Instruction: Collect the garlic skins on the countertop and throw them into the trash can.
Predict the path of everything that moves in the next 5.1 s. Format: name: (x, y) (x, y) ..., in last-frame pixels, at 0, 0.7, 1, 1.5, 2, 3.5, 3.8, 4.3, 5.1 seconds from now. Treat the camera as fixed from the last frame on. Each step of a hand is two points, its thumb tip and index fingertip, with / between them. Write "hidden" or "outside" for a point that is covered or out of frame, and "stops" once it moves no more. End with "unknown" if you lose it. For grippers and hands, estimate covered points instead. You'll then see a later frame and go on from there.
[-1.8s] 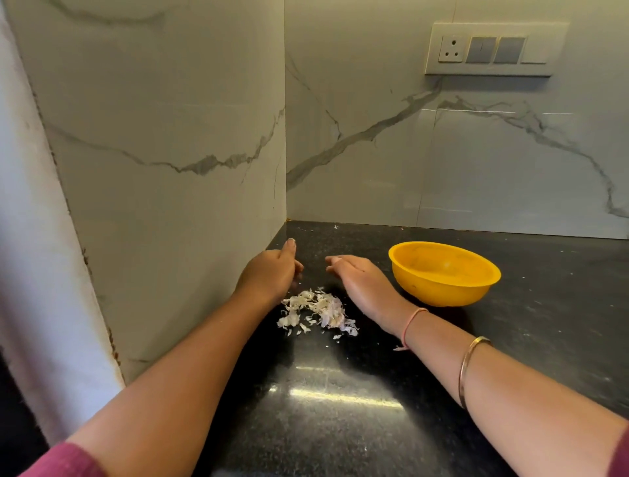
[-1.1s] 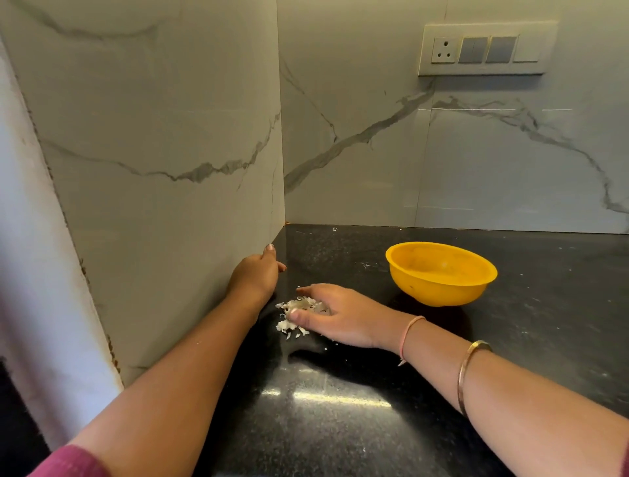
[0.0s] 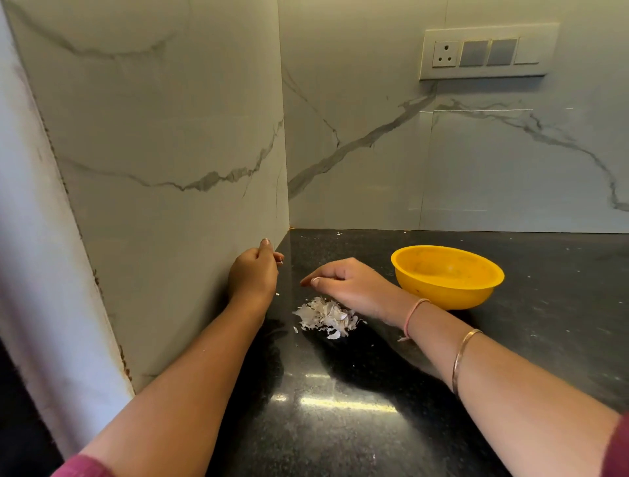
pile of white garlic skins: (326, 316) (305, 315) (308, 311) (337, 293) (341, 305) (344, 317) (346, 332) (345, 316) (342, 319)
left hand: (262, 238)/(282, 258) (271, 249)/(291, 262) (278, 246)/(291, 265) (285, 251)/(293, 266) (340, 296)/(327, 272) (303, 264)/(310, 263) (297, 268)/(303, 267) (297, 270)/(304, 270) (301, 268)/(311, 282)
right hand: (310, 279)/(302, 290) (274, 324)/(291, 299) (293, 304)/(306, 301) (314, 279)/(329, 288) (322, 266)/(328, 274) (328, 284)/(318, 286) (310, 314)/(322, 306) (331, 276)/(322, 280) (346, 267)/(334, 273)

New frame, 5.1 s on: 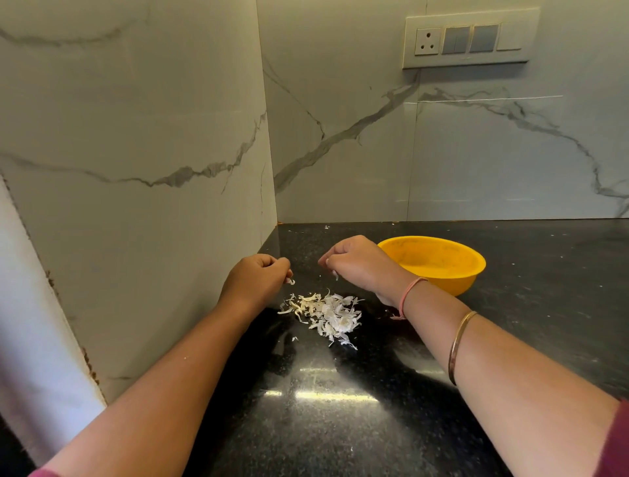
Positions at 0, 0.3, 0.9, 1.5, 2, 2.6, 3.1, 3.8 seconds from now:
pile of white garlic skins: (326, 313) (325, 317) (318, 310) (317, 307) (317, 307) (312, 309) (306, 307) (295, 306)
left hand: (284, 262)/(294, 276) (289, 270)/(292, 289) (294, 285)/(298, 288) (285, 270)/(293, 259) (302, 255)/(307, 266) (303, 251)/(312, 267) (300, 245)/(318, 264) (253, 227)/(280, 245)
right hand: (329, 260)/(318, 267) (308, 290)/(313, 278) (317, 333)/(320, 296) (339, 271)/(310, 267) (340, 278)/(317, 274) (313, 305)/(317, 283) (320, 326)/(308, 287) (271, 307)/(284, 297)

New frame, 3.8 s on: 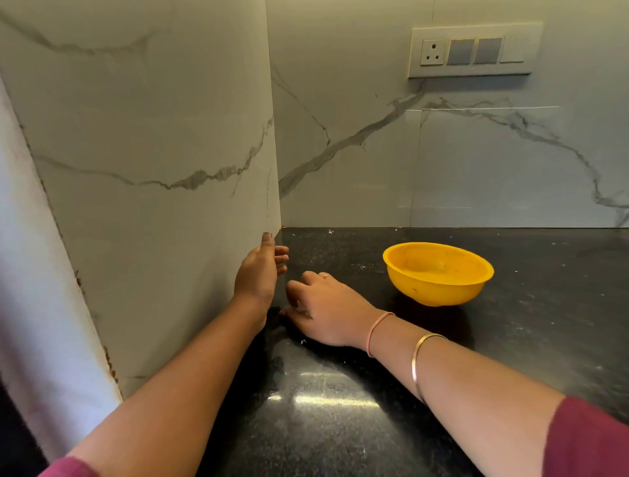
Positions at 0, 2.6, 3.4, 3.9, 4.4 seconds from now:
pile of white garlic skins: (302, 309) outside hidden hidden hidden

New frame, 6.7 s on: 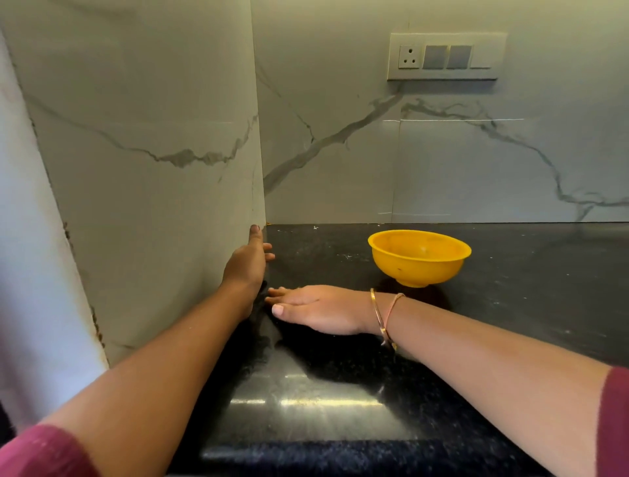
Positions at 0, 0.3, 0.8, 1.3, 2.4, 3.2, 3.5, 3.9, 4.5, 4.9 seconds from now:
small garlic skin scraps: (325, 341) (325, 341) (325, 341) (325, 341) (325, 341) (343, 452) outside outside outside outside
left hand: (251, 226)/(273, 246) (250, 226)/(276, 251) (250, 225)/(278, 250) (252, 232)/(278, 257) (256, 323)/(284, 279) outside outside/(448, 476) unknown
right hand: (274, 307)/(267, 303) (303, 296)/(280, 289) (271, 325)/(276, 291) (274, 321)/(266, 313) (304, 310)/(301, 316) (320, 388)/(304, 373) (345, 416)/(311, 383) outside/(302, 457) outside/(297, 476) (303, 385)/(301, 350)

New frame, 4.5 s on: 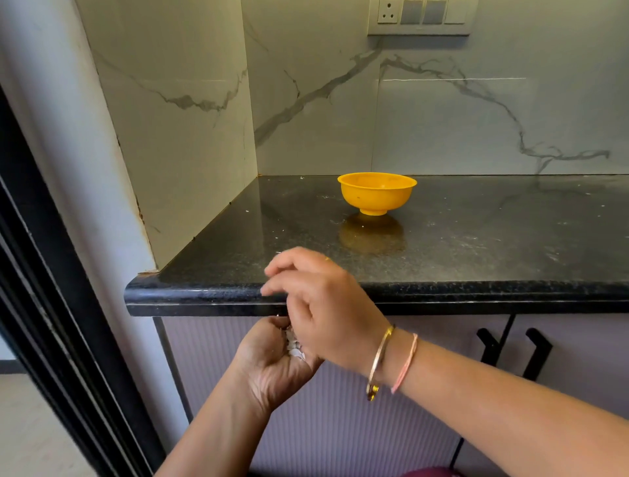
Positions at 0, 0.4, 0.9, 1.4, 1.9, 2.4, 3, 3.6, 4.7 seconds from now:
small garlic skin scraps: (294, 344) (296, 338) (295, 339) (301, 342) (300, 340) (300, 340) (293, 353) (295, 340) (293, 358)
left hand: (306, 311)/(328, 303) (300, 310)/(346, 313) (304, 296)/(339, 296) (312, 311)/(353, 308) (309, 303)/(349, 304) (307, 308)/(347, 306) (305, 296)/(328, 289) (302, 310)/(344, 306) (297, 294)/(318, 285)
right hand: (291, 283)/(268, 293) (276, 258)/(278, 247) (298, 290)/(274, 289) (326, 226)/(331, 228) (300, 256)/(301, 238) (323, 242)/(324, 228) (265, 320)/(246, 283) (259, 237)/(273, 224) (269, 332)/(245, 300)

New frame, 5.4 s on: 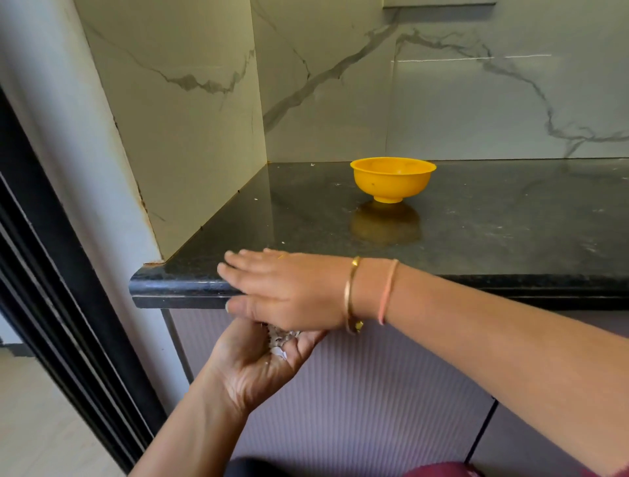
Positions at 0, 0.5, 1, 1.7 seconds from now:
small garlic skin scraps: (288, 342) (278, 335) (278, 335) (276, 349)
right hand: (236, 299)/(228, 264) (269, 263)/(271, 233) (276, 215)/(269, 228) (241, 315)/(220, 273)

